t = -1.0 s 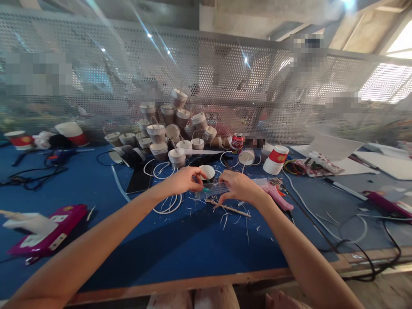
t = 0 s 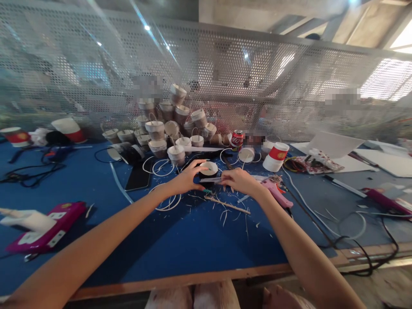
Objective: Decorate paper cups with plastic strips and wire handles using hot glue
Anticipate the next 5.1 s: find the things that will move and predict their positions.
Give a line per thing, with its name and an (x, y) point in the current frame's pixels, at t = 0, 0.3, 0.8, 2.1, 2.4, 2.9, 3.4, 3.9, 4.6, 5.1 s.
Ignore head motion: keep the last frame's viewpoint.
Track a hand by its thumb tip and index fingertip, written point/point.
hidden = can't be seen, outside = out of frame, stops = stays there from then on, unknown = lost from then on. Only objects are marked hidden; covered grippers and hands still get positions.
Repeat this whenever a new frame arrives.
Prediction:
black-wrapped paper cup: (208, 174) (209, 174) (208, 175) (210, 176) (210, 175) (208, 173) (196, 161) (191, 157) (194, 159) (191, 158)
translucent grey plastic strip: (210, 180) (211, 180) (209, 180) (211, 179) (212, 178) (209, 167) (201, 153) (196, 150) (198, 151) (194, 149)
left hand: (206, 190)/(212, 170) (207, 188)/(212, 170) (206, 182)/(211, 171) (207, 181)/(212, 175) (206, 178)/(210, 174) (198, 161)/(210, 153) (188, 148)/(197, 140) (182, 140)/(191, 132) (184, 139)/(193, 131) (182, 137)/(194, 131)
right hand: (222, 182)/(223, 184) (222, 181)/(222, 184) (221, 180)/(221, 182) (221, 180)/(217, 183) (220, 178)/(222, 182) (215, 170)/(221, 177) (205, 159)/(215, 166) (202, 152)/(212, 160) (204, 152)/(216, 155) (202, 152)/(211, 144)

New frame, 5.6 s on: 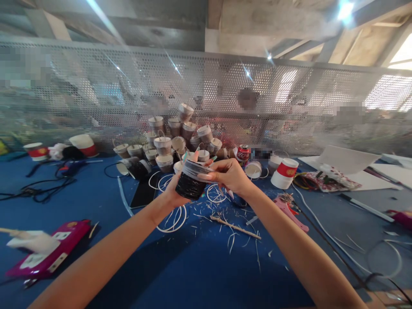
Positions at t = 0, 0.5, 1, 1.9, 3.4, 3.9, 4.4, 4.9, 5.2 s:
black-wrapped paper cup: (192, 180) (205, 170) (203, 166) (198, 174) hidden (190, 192) (191, 191) (216, 182) (216, 185)
translucent grey plastic strip: (196, 171) (204, 171) (204, 165) (200, 170) (191, 184) (191, 193) (191, 193) (210, 178) (208, 179)
left hand: (196, 162)/(205, 153) (212, 189)/(194, 152) (207, 179)/(201, 160) (190, 187)/(208, 175) unknown
right hand: (204, 176)/(207, 178) (203, 174)/(204, 174) (216, 164)/(220, 157) (215, 170)/(226, 172) (207, 180)/(217, 181) (203, 192)/(203, 171) (204, 193)/(192, 170) (213, 184)/(213, 165) (211, 185)/(210, 173)

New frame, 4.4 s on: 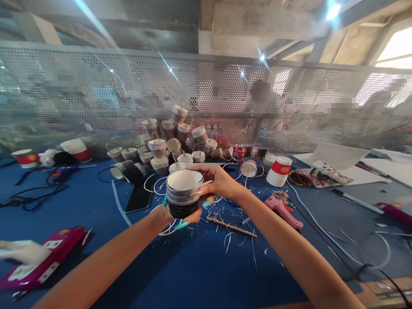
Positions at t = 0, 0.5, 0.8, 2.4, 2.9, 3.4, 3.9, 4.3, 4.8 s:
black-wrapped paper cup: (184, 193) (210, 183) (211, 186) (213, 187) (208, 177) (206, 188) stops
translucent grey plastic strip: (184, 195) (204, 179) (203, 180) (205, 181) (201, 176) (201, 186) stops
pink hot glue gun: (283, 210) (283, 210) (283, 210) (283, 210) (283, 210) (283, 210) (283, 210) (283, 210) (275, 206)
left hand: (198, 190)/(205, 200) (197, 193)/(204, 179) (205, 194)/(201, 194) (209, 191)/(207, 193) (205, 185)/(202, 187) (206, 196)/(204, 195) (206, 196)/(204, 196) (205, 196)/(203, 197) (206, 196)/(203, 199)
right hand: (196, 194)/(185, 172) (208, 185)/(207, 166) (205, 186)/(205, 174) (206, 176)/(202, 170) (223, 155)/(225, 164) (220, 160)/(223, 164) (222, 159)/(223, 163) (230, 164)/(225, 155) (281, 217)/(286, 208)

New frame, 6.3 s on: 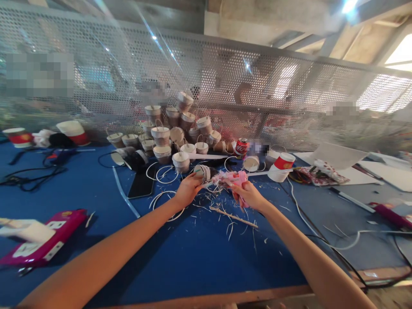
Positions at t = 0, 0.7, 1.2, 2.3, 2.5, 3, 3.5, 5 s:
black-wrapped paper cup: (202, 175) (202, 175) (205, 176) (202, 177) (202, 177) (205, 179) (208, 180) (217, 191)
translucent grey plastic strip: (205, 175) (205, 175) (200, 174) (200, 174) (200, 174) (202, 177) (203, 178) (210, 182)
pink hot glue gun: (234, 182) (235, 181) (247, 173) (278, 198) stops
wooden stick: (233, 217) (233, 217) (233, 217) (219, 184) (211, 182) (213, 179) (214, 183) (241, 178)
left hand: (204, 186)/(206, 188) (204, 185)/(200, 191) (206, 184)/(198, 190) unknown
right hand: (228, 184)/(236, 199) (229, 183)/(239, 196) (240, 176)/(243, 179) (230, 191)/(230, 193) (215, 185)/(216, 186) (222, 181)/(221, 188) (218, 184)/(222, 187) (218, 184)/(216, 176)

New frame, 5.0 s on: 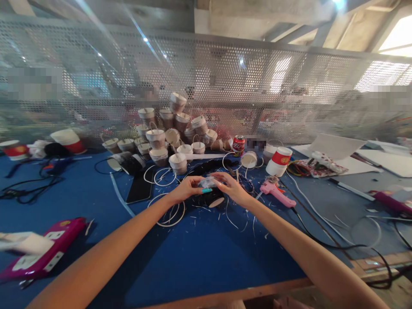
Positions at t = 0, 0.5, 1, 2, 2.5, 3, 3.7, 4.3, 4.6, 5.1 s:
black-wrapped paper cup: (212, 191) (211, 196) (211, 195) (214, 196) (213, 197) (206, 198) stops
left hand: (207, 192)/(208, 187) (208, 196)/(211, 189) (211, 194)/(206, 192) (211, 194)/(211, 192) (210, 197)/(212, 193) (202, 184)/(206, 174) (214, 154)/(214, 142) (204, 151)/(210, 144) (203, 148)/(204, 147) (200, 167)/(205, 146)
right hand: (215, 184)/(213, 175) (212, 189)/(213, 185) (212, 190)/(212, 185) (221, 175)/(211, 185) (215, 179)/(210, 182) (229, 167)/(232, 173) unknown

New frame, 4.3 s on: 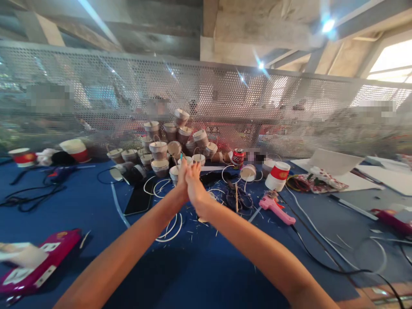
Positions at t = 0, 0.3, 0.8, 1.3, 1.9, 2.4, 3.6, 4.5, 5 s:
black-wrapped paper cup: (202, 218) (202, 218) (202, 218) (207, 207) (213, 176) (207, 181) (205, 179) (216, 180) hidden
translucent grey plastic strip: (206, 197) (206, 197) (206, 197) (207, 197) hidden hidden hidden (212, 178) hidden
left hand: (206, 164)/(212, 158) (205, 161)/(206, 160) (202, 180)/(207, 159) (193, 206)/(209, 194) (210, 173)/(205, 172) (211, 176)/(203, 179) (207, 170)/(203, 177) (193, 168)/(196, 169) (196, 169)/(198, 172)
right hand: (196, 163)/(201, 155) (218, 154)/(219, 154) (223, 174)/(220, 155) (224, 185)/(216, 162) (211, 187)/(211, 180) (207, 194)/(209, 184) (211, 191)/(210, 173) (215, 196)/(217, 189) unknown

